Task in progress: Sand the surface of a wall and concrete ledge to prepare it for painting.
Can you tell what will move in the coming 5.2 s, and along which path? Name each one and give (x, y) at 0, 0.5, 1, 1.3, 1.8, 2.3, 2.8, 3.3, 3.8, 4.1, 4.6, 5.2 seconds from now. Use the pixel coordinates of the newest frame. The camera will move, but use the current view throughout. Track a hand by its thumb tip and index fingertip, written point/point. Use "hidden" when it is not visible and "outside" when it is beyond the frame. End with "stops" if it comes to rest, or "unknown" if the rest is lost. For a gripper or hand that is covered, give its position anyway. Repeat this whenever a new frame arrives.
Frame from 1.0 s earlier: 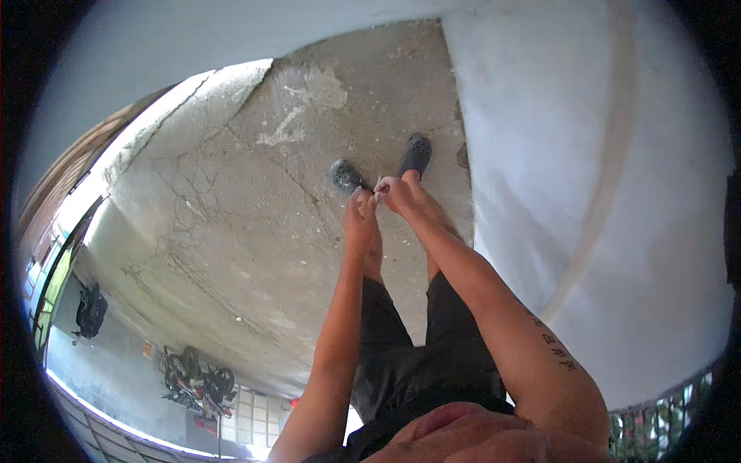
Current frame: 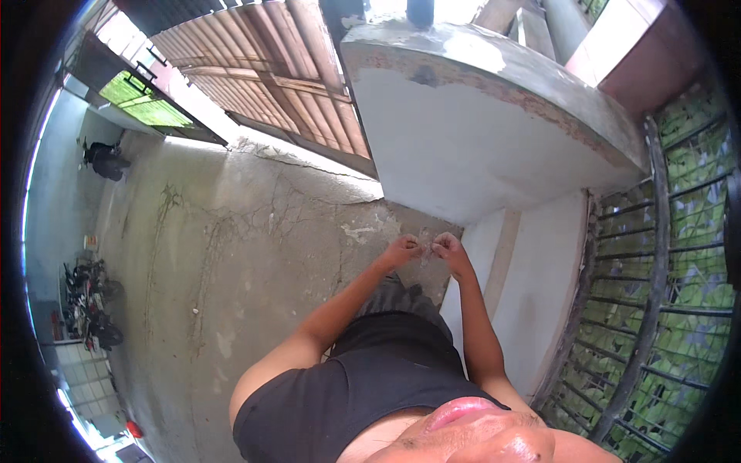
small piece of sandpaper: (423, 247) (339, 105) (353, 75) (340, 54) (358, 64) (385, 87) (378, 81) (366, 69) (379, 74) (370, 74) (403, 84) (435, 89)
left hand: (424, 246)/(422, 246) (347, 108)/(335, 105) (386, 80)/(368, 63) (384, 63)/(350, 49) (401, 76)/(368, 58) (424, 104)/(395, 80) (417, 94)/(387, 73) (408, 84)/(374, 66) (421, 91)/(388, 72) (415, 92)/(381, 71) (443, 111)/(417, 80) (470, 123)/(455, 92)
right hand: (434, 246)/(435, 243) (501, 206)/(499, 205) (565, 172)/(576, 171) (553, 163)/(581, 164) (552, 161)/(573, 158) (553, 163)/(573, 160) (554, 165)/(572, 161) (552, 165)/(570, 161) (553, 162)/(573, 158) (553, 162)/(572, 158) (548, 157)/(570, 156) (549, 159)/(559, 158)

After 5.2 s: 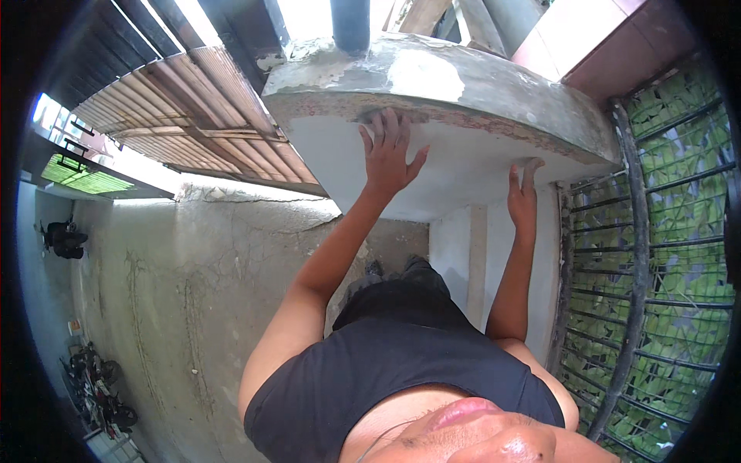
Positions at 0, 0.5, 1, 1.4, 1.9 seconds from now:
small piece of sandpaper: (380, 117) (388, 109) (403, 123) (397, 124) (351, 128)
left hand: (425, 148)/(403, 116) (433, 142)/(408, 110) (439, 154)/(421, 121) (435, 155)/(416, 123) (397, 146)/(365, 120)

